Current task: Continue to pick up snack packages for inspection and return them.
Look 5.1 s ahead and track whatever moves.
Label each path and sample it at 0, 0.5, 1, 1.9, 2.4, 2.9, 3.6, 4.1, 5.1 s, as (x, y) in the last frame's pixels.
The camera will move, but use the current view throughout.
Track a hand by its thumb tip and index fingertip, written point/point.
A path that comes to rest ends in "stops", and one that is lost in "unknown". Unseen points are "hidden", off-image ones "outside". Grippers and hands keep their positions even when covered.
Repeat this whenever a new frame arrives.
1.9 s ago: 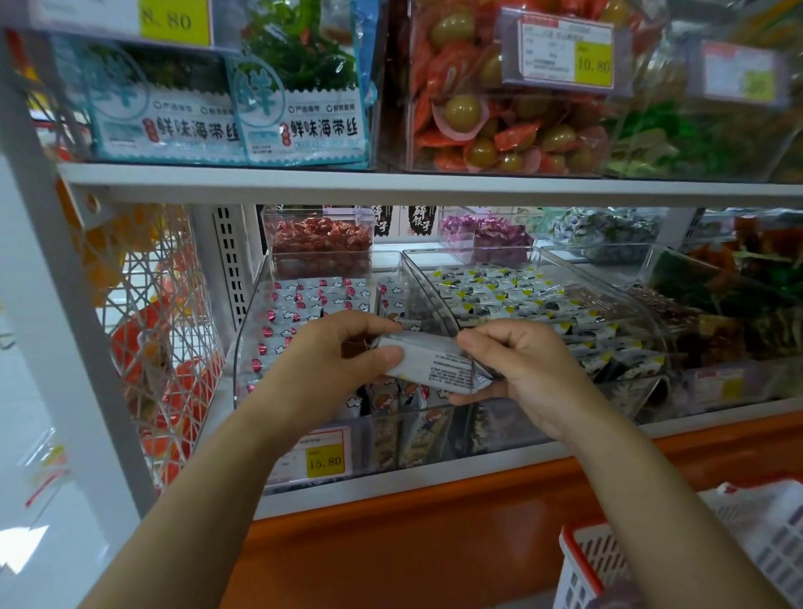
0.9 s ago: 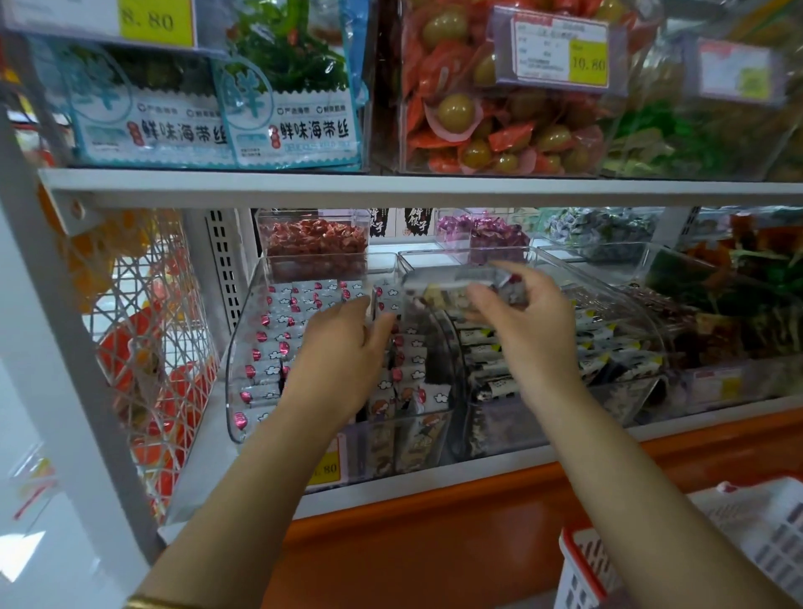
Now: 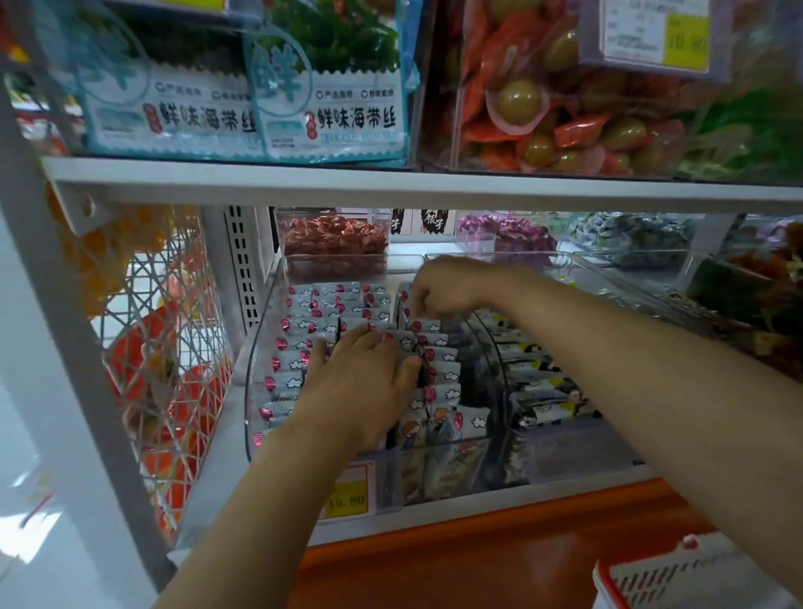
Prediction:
small cartoon snack bar packet: hidden hidden (444, 313) (455, 331) (448, 326) (466, 339) (464, 362) (458, 394) (465, 399)
left hand: (412, 352)/(401, 340) (403, 343)/(394, 336) (370, 315)/(371, 291) (385, 325)/(393, 358) (380, 350)/(389, 349) (395, 349)/(414, 355) (426, 367)/(419, 334) (420, 364)/(420, 385) (423, 385)/(446, 350)
right hand: (428, 299)/(411, 312) (424, 277)/(418, 284) (500, 293)/(510, 302) (521, 330)/(517, 336) (522, 353)/(508, 320) (517, 332)/(524, 334) (499, 343)/(502, 347) (482, 357)/(488, 374) (502, 377)/(499, 392)

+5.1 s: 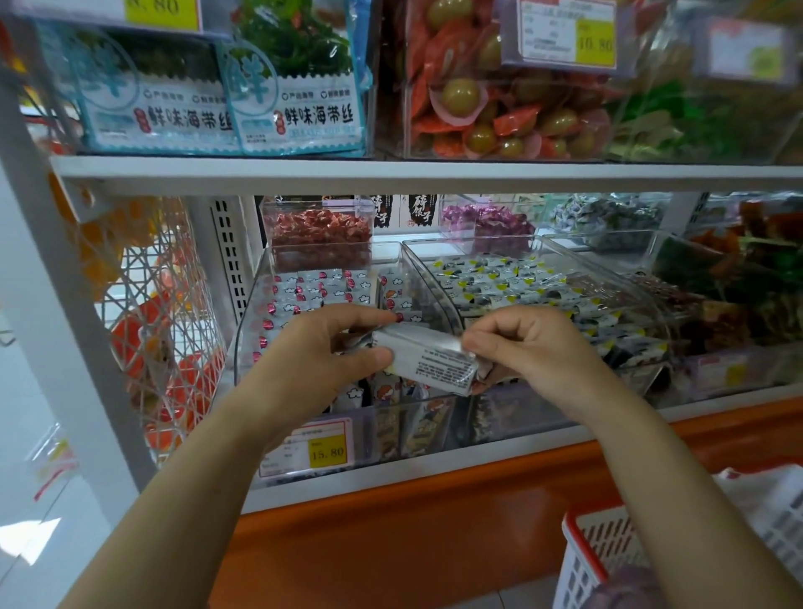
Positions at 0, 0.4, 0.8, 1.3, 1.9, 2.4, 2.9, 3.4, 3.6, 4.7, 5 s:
small cartoon snack bar packet: (427, 358) (403, 322) (438, 260) (386, 289) hidden hidden hidden hidden hidden hidden hidden
small cartoon snack bar packet: hidden hidden hidden hidden (380, 283) (386, 268) (426, 310) (426, 310) (414, 309) (424, 310) (421, 312)
left hand: (390, 347)/(407, 314) (367, 310)/(380, 311) (384, 291)/(376, 277) (378, 322)/(380, 308) (373, 321)/(367, 302) (363, 317)/(362, 298) (374, 305)/(376, 289) (359, 301)/(369, 320) (347, 292)/(346, 314) (365, 326)/(375, 318) (380, 314)/(384, 293)
right hand: (461, 340)/(457, 351) (457, 311)/(436, 311) (460, 265)/(471, 243) (397, 291)/(391, 268) (396, 260)/(388, 258) (400, 243)/(403, 238) (479, 288)/(484, 295) (483, 309)/(476, 309) (475, 325)/(474, 315) (479, 317)/(477, 299) (477, 299)/(474, 306)

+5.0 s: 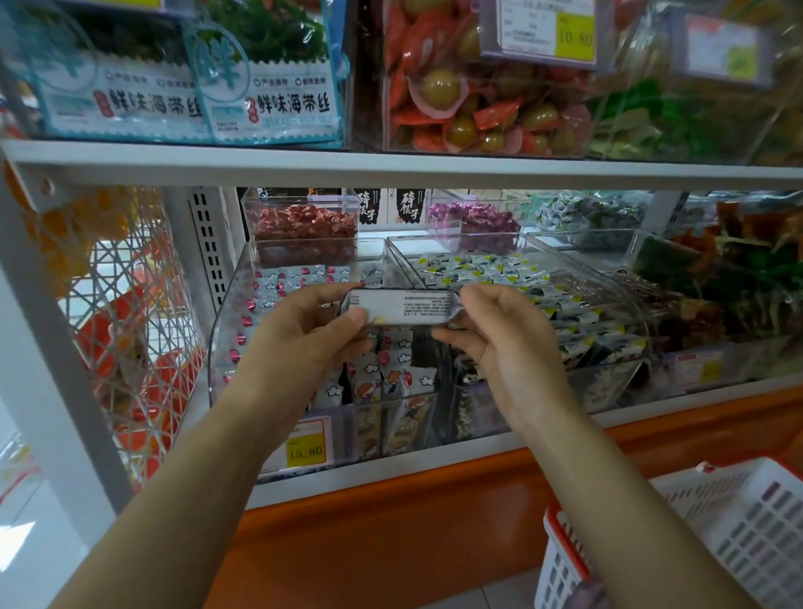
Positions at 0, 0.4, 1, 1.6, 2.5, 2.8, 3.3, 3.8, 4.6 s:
small cartoon snack bar packet: (401, 308) (408, 327) (408, 355) (414, 344) (405, 321) (466, 269) (480, 265) (402, 243) hidden
left hand: (360, 310)/(364, 288) (379, 332)/(380, 289) (381, 336)/(382, 340) (384, 342)/(393, 307) (365, 309)/(385, 306) (390, 271)/(382, 265) (388, 285)/(367, 312) (396, 287)/(384, 328) (361, 306)/(359, 295)
right hand: (458, 295)/(455, 302) (444, 310)/(441, 300) (434, 314)/(429, 335) (449, 315)/(439, 332) (419, 335)/(420, 289) (491, 271)/(493, 268) (505, 266)/(500, 271) (404, 228)/(422, 218) (378, 247)/(363, 247)

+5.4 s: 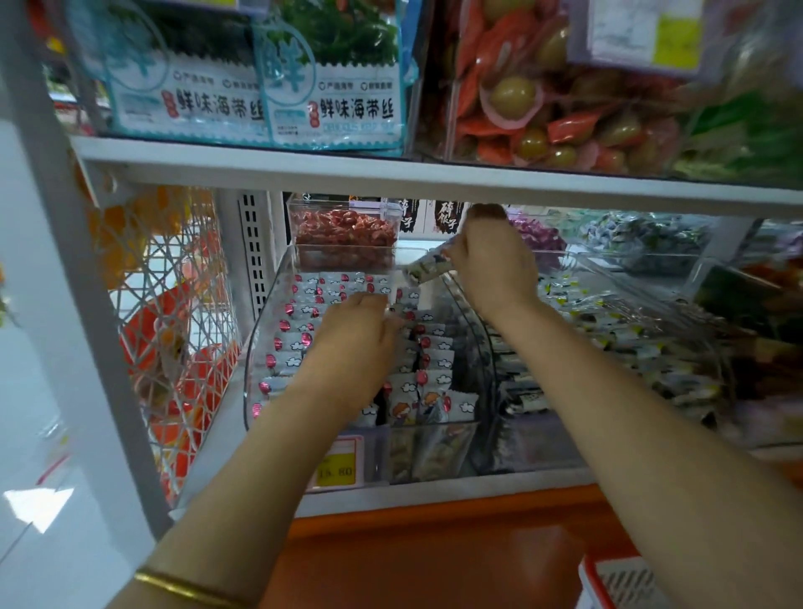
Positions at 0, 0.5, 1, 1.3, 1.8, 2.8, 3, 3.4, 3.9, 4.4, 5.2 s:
small cartoon snack bar packet: (429, 265) (454, 332) (444, 324) (441, 318) (459, 318) (478, 350) (470, 367) (449, 369) (474, 358) (511, 304) (500, 284)
left hand: (393, 309)/(387, 304) (400, 324)/(419, 335) (384, 307)/(403, 321) (376, 301)/(376, 326) (394, 323)/(399, 315) (436, 348)/(449, 319) (445, 341)/(431, 349) (425, 328)/(409, 360) (437, 348)/(445, 316) (413, 278)/(414, 272) (426, 292)/(413, 301)
right hand: (464, 235)/(460, 241) (512, 317)/(509, 314) (507, 318)/(502, 319) (510, 314)/(501, 319) (525, 327)/(524, 313) (514, 320)/(513, 324) (497, 330)/(493, 335) (489, 329)/(481, 340) (507, 324)/(498, 345) (539, 299)/(537, 299) (526, 278)/(529, 284)

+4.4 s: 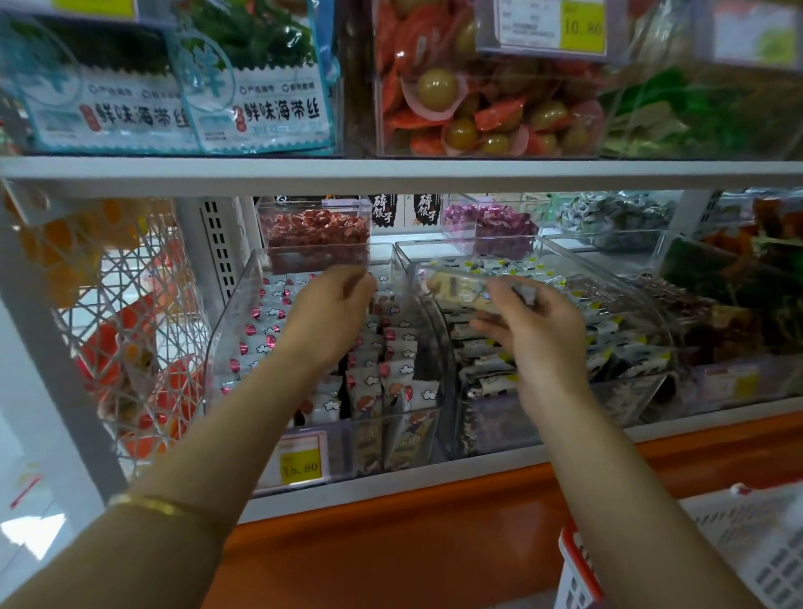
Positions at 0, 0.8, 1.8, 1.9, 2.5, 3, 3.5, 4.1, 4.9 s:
small cartoon snack bar packet: (464, 290) (458, 272) hidden hidden hidden hidden hidden hidden hidden
left hand: (369, 272)/(372, 266) (394, 285)/(383, 296) (380, 309)/(365, 304) (377, 307)/(363, 303) (383, 308)/(384, 289) (356, 293)/(352, 271) (358, 326)/(358, 294) (349, 331)/(354, 307) (342, 325)/(348, 301)
right hand: (490, 284)/(488, 284) (481, 264)/(487, 270) (374, 274)/(370, 270) (380, 270)/(370, 263) (365, 281)/(376, 272) (375, 254)/(385, 262) (398, 304)/(396, 311) (355, 319)/(363, 322) (356, 322)/(356, 316)

